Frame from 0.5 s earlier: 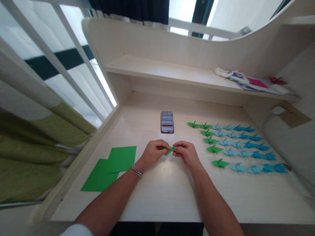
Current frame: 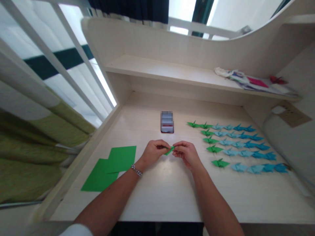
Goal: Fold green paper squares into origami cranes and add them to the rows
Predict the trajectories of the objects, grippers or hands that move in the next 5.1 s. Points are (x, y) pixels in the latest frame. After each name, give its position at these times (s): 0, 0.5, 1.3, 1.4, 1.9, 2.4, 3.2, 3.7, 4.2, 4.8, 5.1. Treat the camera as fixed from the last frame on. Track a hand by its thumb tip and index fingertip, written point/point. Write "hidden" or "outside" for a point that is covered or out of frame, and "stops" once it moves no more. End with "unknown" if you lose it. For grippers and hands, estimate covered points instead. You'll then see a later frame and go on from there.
folded green origami paper: (170, 150) (170, 153) (169, 153) (169, 152) (168, 150) (167, 149) (166, 149) (166, 150) (167, 151) (165, 146) (169, 153)
left hand: (169, 150)/(171, 149) (169, 152)/(172, 149) (171, 148)/(171, 149) (170, 147)/(171, 149) (170, 147)/(169, 144) (168, 146)/(169, 143) (168, 147)/(166, 144) (168, 145)/(169, 143) (168, 150)/(169, 151) (166, 143)/(165, 146) (170, 149)/(171, 152)
right hand: (175, 148)/(174, 146) (172, 148)/(172, 150) (171, 148)/(171, 149) (172, 148)/(171, 149) (169, 148)/(170, 148) (171, 147)/(170, 146) (170, 147)/(170, 152) (171, 149)/(170, 152) (172, 151)/(170, 152) (177, 147)/(176, 147) (172, 147)/(172, 149)

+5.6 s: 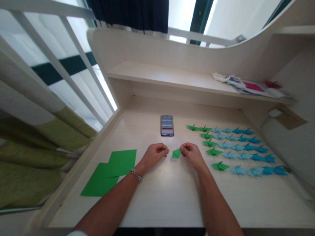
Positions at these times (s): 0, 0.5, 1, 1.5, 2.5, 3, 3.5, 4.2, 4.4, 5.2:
folded green origami paper: (177, 153) (173, 151) (169, 146) (170, 146) (168, 145) (171, 146) (172, 146) (170, 144) (173, 149) (167, 149)
left hand: (168, 152)/(169, 153) (171, 151)/(174, 149) (169, 146)/(168, 148) (170, 148)/(169, 149) (165, 143)/(167, 145) (169, 146)/(170, 146) (169, 149)/(170, 142) (168, 147)/(168, 145) (169, 147)/(169, 149) (166, 149)/(169, 146)
right hand: (180, 148)/(181, 151) (176, 146)/(178, 145) (173, 148)/(172, 145) (175, 146)/(175, 147) (174, 148)/(170, 147) (170, 149)/(168, 149) (173, 146)/(170, 147) (176, 144)/(172, 145) (172, 150)/(170, 148) (172, 150)/(171, 146)

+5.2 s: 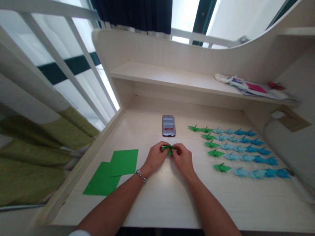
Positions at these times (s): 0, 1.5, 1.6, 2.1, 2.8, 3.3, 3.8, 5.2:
left hand: (168, 149)/(171, 146) (169, 150)/(170, 145) (169, 149)/(170, 145) (168, 151)/(171, 145) (170, 150)/(172, 145) (169, 152)/(172, 146) (171, 153)/(174, 154) (171, 156)/(170, 160)

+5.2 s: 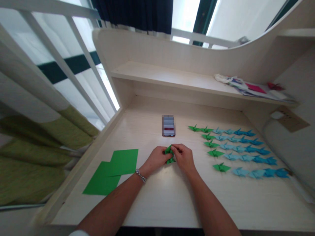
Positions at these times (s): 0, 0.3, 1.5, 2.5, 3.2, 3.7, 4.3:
folded green origami paper: (170, 154) (170, 154) (170, 153) (168, 150) (168, 150) (170, 149) (172, 147)
left hand: (171, 156)/(170, 159) (171, 156)/(170, 160) (172, 154)/(170, 158) (172, 150)/(172, 144) (172, 150)/(173, 148) (174, 151)/(175, 149) (168, 144)/(172, 141)

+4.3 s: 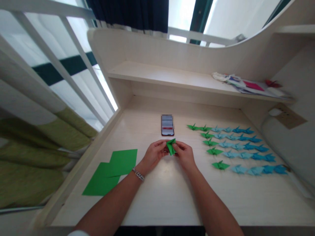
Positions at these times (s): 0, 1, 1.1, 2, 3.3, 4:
left hand: (167, 144)/(171, 140) (168, 146)/(171, 141) (168, 144)/(170, 141) (170, 147)/(170, 146) stops
right hand: (174, 145)/(172, 142) (174, 145)/(173, 142) (173, 146)/(171, 142) (172, 149)/(172, 147) stops

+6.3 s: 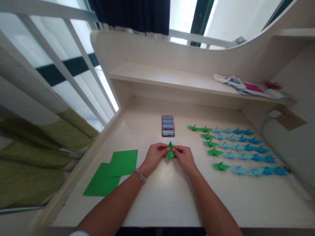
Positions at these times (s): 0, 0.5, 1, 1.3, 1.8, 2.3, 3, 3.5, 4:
folded green origami paper: (170, 152) (172, 155) (172, 158) stops
left hand: (171, 149)/(170, 148) (173, 151)/(172, 152) (173, 154)/(173, 156) (173, 155)/(173, 156) (174, 154)/(173, 156) (174, 154)/(173, 156) (174, 154)/(173, 157) stops

